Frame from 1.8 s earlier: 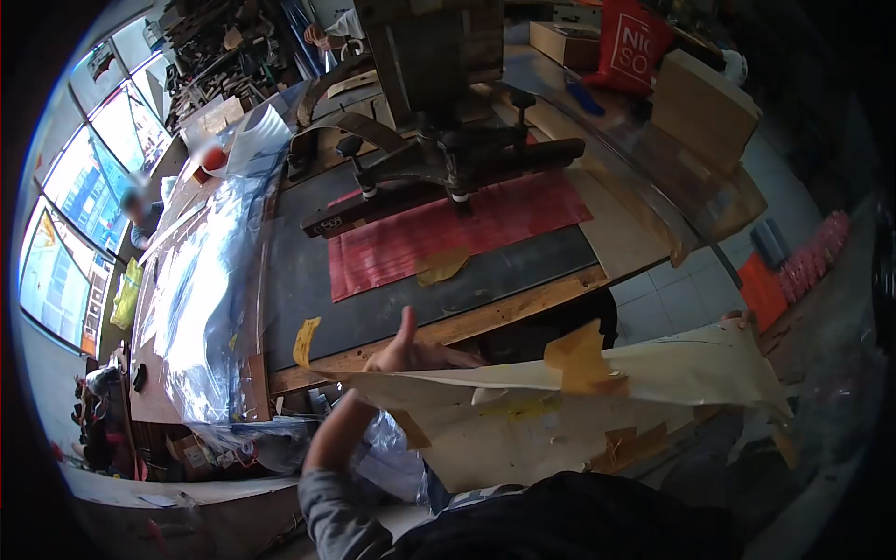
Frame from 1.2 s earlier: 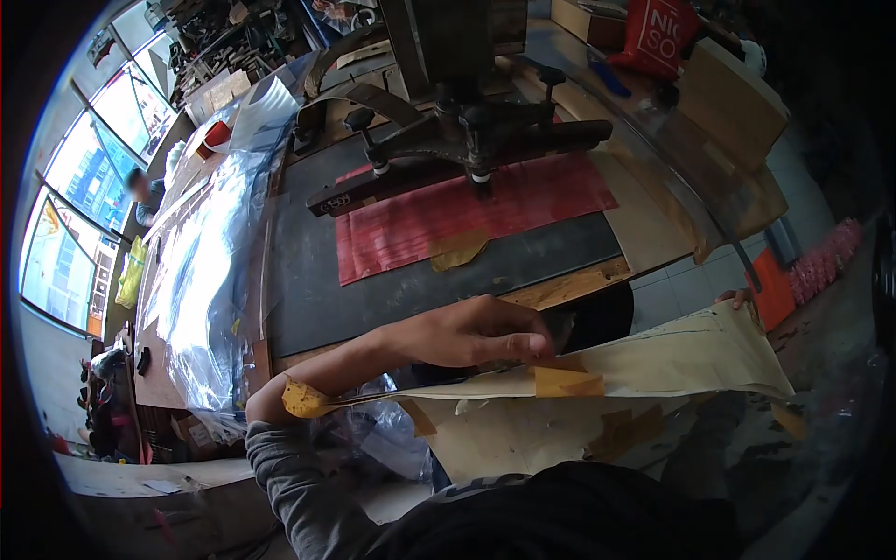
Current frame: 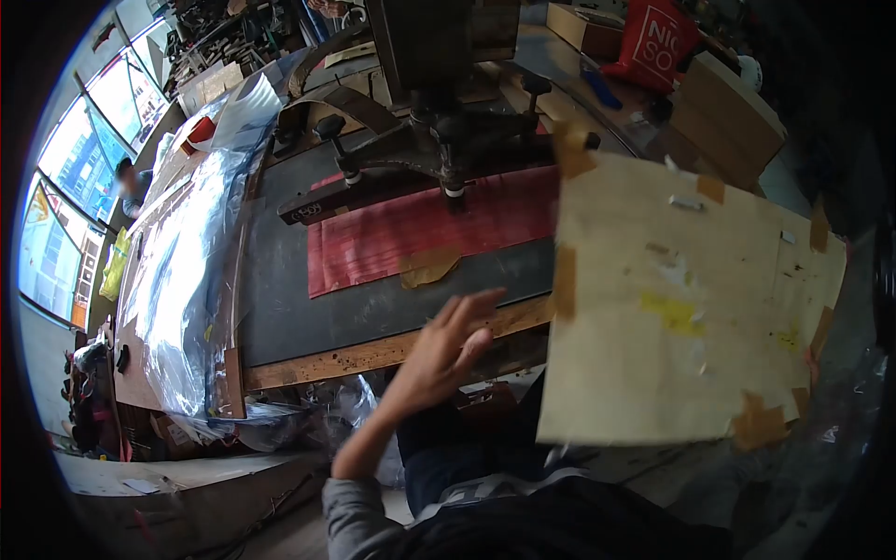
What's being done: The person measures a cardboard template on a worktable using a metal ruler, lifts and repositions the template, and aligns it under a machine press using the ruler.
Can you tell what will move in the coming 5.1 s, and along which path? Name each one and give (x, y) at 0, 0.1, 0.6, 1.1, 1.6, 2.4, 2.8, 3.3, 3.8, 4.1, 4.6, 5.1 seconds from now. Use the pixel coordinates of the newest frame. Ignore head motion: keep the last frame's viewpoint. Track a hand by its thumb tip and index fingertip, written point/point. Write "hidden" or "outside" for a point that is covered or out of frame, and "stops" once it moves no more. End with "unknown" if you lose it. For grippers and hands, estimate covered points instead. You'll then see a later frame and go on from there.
cream cardboard template with brown tape tabs: hidden hidden (725, 257) (701, 228) (669, 220) (590, 195) (537, 187) (480, 197) (441, 206) (447, 213) (448, 222) (451, 235)
left hand: (491, 328)/(498, 290) (508, 342)/(522, 307) (591, 250)/(581, 222) (570, 249)/(565, 227) (544, 260)/(538, 228) (453, 280)/(441, 247) (401, 291)/(387, 263) (350, 304)/(338, 277) (312, 326)/(301, 301) (311, 331)/(301, 305) (304, 339)/(295, 312) (307, 354)/(298, 328)

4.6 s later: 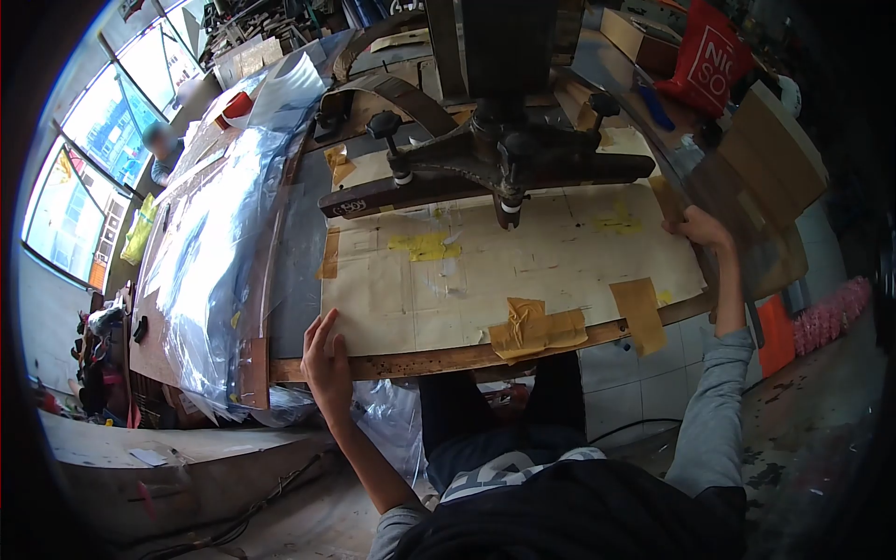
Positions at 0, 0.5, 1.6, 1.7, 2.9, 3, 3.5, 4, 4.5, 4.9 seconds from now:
cream cardboard template with brown tape tabs: (497, 235) (497, 247) (528, 251) (538, 256) (493, 251) (491, 250) (483, 247) (518, 275) (515, 285) (510, 280)
left hand: (338, 337)/(331, 310) (340, 354)/(333, 327) (343, 351)/(334, 324) (343, 349)/(334, 320) (331, 356)/(333, 347) (326, 353)/(330, 347) (324, 349)/(332, 345) (327, 345)/(335, 347) (345, 358)/(339, 357) (346, 356)/(336, 352)
right hand: (662, 225)/(675, 232) (665, 237)/(673, 239) (671, 223)/(682, 227) (676, 229)/(689, 229) (700, 150)/(701, 147) (653, 96)/(652, 92) (462, 120)/(461, 116) (452, 116)/(450, 116) stops

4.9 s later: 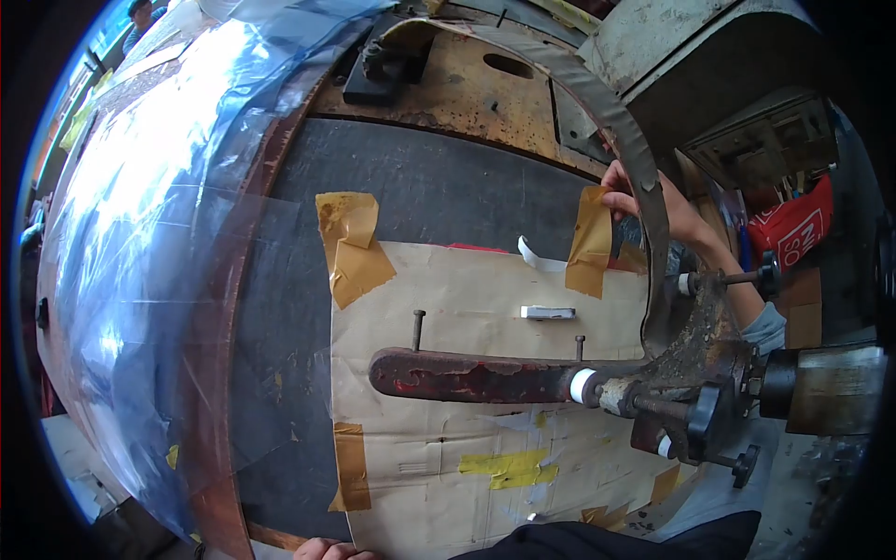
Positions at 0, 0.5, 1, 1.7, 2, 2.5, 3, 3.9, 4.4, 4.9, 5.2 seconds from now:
cream cardboard template with brown tape tabs: (567, 441) (569, 442) (572, 442) (581, 440) (595, 427) (603, 440) (569, 449) stops
long dark metal ruler: hidden hidden hidden hidden (731, 411) (727, 405) (735, 440) outside (500, 554) (514, 527) (516, 531)

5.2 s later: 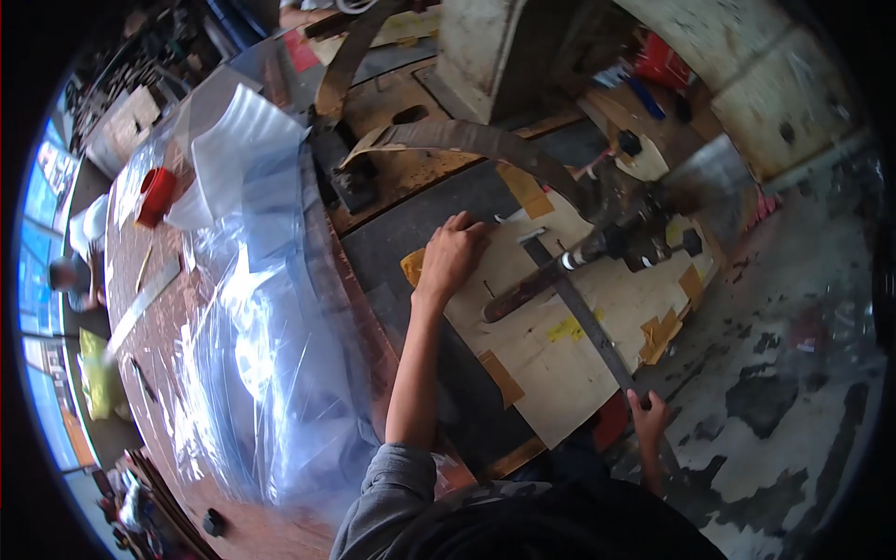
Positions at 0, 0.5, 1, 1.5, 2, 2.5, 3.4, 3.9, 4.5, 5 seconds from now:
long dark metal ruler: (619, 368) (616, 379) (618, 381) (617, 380) (623, 389) (619, 398) (617, 392) stops
left hand: (485, 241)/(489, 226) (507, 245)/(519, 224) (529, 244)/(544, 229) (526, 244)/(539, 234) (518, 238)/(531, 225) (511, 239)/(524, 231) (532, 246)/(539, 227) (523, 247)/(534, 231) (512, 231)/(528, 215) (518, 243)/(533, 227)
right hand: (627, 393)/(644, 406) (628, 399)/(645, 413) (630, 402)/(645, 417) (630, 401)/(644, 416) (636, 412)/(648, 426) (632, 423)/(640, 434) stops

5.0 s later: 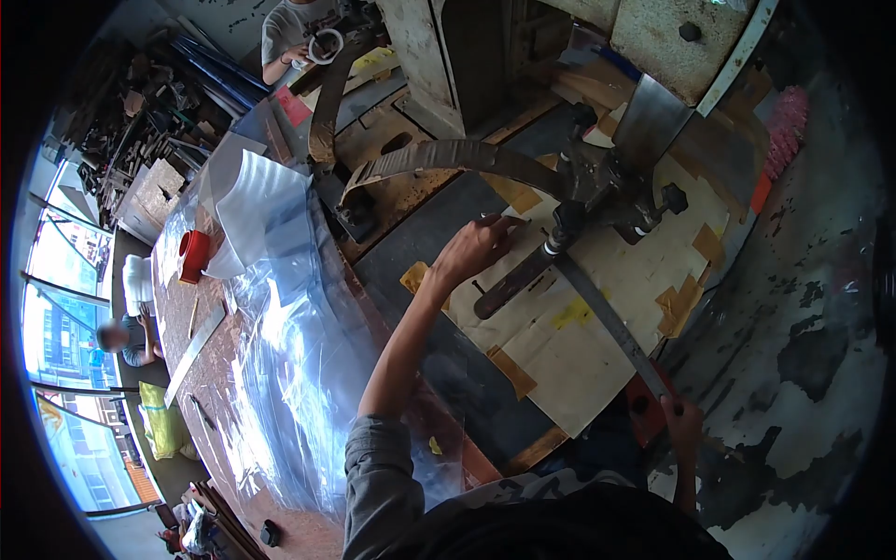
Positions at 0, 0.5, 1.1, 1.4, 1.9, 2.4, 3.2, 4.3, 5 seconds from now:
left hand: (506, 239)/(517, 221) (508, 243)/(518, 223) (510, 242)/(520, 225) (511, 245)/(521, 227) (509, 244)/(520, 228) (509, 243)/(525, 229) (508, 231)/(517, 220) (454, 282)/(463, 257) (453, 262)/(462, 245)

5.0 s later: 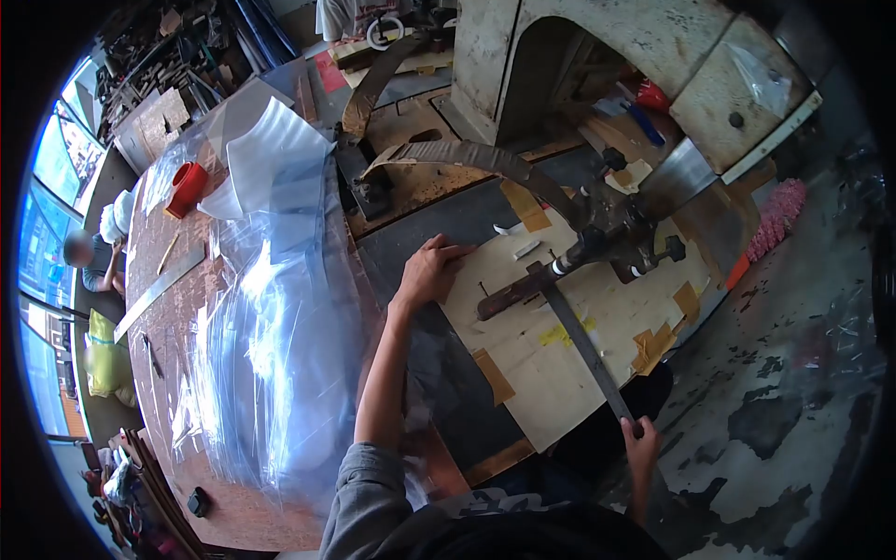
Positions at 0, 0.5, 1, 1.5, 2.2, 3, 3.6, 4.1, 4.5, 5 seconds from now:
long dark metal ruler: (610, 391) (606, 380) (606, 386) (608, 394) (605, 390) (605, 397) (592, 406) (595, 409) (606, 409) (603, 400)
left hand: (460, 261)/(472, 247) (461, 261)/(473, 249) (463, 261)/(477, 248) (480, 244)/(491, 231) (479, 243)/(492, 231) (486, 252)/(496, 243) (491, 248)/(503, 238) stops
right hand: (623, 420)/(636, 433) (620, 412)/(633, 426) (619, 412)/(634, 423) (619, 413)/(628, 412) (613, 392)/(612, 398) (614, 405)/(612, 409) (600, 414)/(599, 414) (602, 416)/(602, 419) (611, 413)/(615, 418) (610, 410)/(610, 412)

